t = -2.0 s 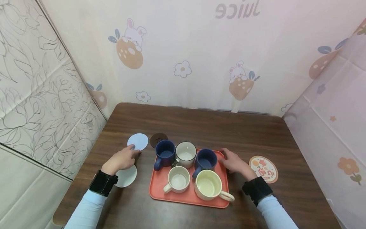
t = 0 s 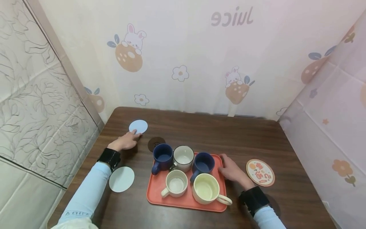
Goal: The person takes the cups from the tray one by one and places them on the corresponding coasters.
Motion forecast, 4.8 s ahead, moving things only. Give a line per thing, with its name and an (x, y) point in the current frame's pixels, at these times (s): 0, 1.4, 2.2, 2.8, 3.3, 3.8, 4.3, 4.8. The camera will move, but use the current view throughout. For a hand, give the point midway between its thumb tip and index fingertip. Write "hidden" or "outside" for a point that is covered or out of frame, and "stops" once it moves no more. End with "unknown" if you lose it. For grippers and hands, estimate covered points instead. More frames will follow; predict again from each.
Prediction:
left hand: (143, 138) (144, 130) (152, 150) (156, 158) stops

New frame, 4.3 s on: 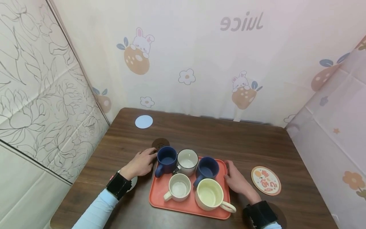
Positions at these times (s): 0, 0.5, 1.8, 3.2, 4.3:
dark brown round coaster: (161, 144) (161, 143) (163, 138) (166, 127) (166, 125)
left hand: (162, 160) (162, 159) (168, 152) (169, 141) (165, 145)

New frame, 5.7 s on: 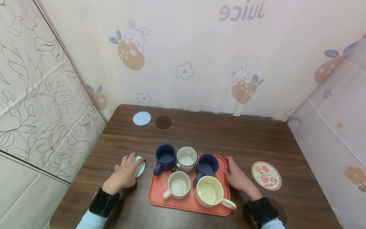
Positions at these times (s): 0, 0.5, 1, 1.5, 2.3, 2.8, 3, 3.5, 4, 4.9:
white round coaster: (137, 167) (142, 150) (144, 148) (151, 147) (163, 139) (170, 138) (173, 136) (177, 135) (180, 131) (185, 128)
left hand: (143, 171) (139, 170) (140, 162) (147, 157) (158, 153) (165, 151) (170, 149) (175, 146) (180, 143) (185, 139)

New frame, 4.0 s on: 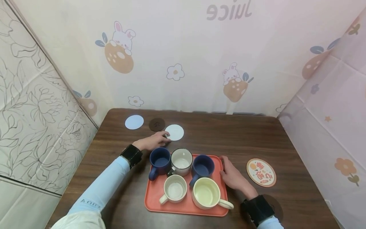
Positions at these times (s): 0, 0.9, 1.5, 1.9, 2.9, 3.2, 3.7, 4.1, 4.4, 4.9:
white round coaster: (174, 132) (178, 129) (180, 128) stops
orange floral patterned coaster: (261, 172) (261, 172) (261, 172) (261, 172) (261, 172) (261, 172) (261, 172) (260, 171) (259, 169) (254, 167)
left hand: (174, 145) (179, 141) (180, 140) (182, 139) (169, 138) (155, 155) (151, 183) (154, 188) stops
right hand: (225, 166) (225, 166) (225, 166) (225, 166) (229, 169) (245, 171) (263, 179) (264, 176) (265, 177) (264, 180)

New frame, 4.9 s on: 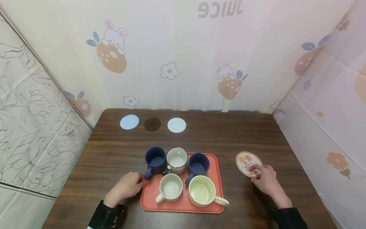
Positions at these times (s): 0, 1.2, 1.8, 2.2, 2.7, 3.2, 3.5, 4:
orange floral patterned coaster: (249, 164) (237, 156) (230, 150) (228, 148) (222, 143) (216, 139) (213, 136) (207, 132)
right hand: (258, 176) (246, 164) (239, 157) (237, 155) (230, 150) (224, 144) (220, 141) (215, 138)

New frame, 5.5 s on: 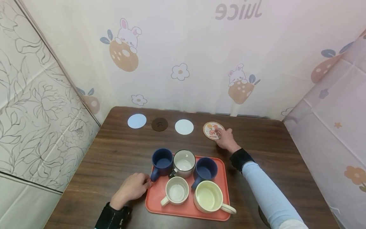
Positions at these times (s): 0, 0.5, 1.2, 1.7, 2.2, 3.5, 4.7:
dark brown round coaster: (264, 216) (264, 216) (268, 211) (270, 208) hidden (250, 176) (249, 166)
right hand: (222, 136) (226, 138) (264, 199) (264, 213) unknown

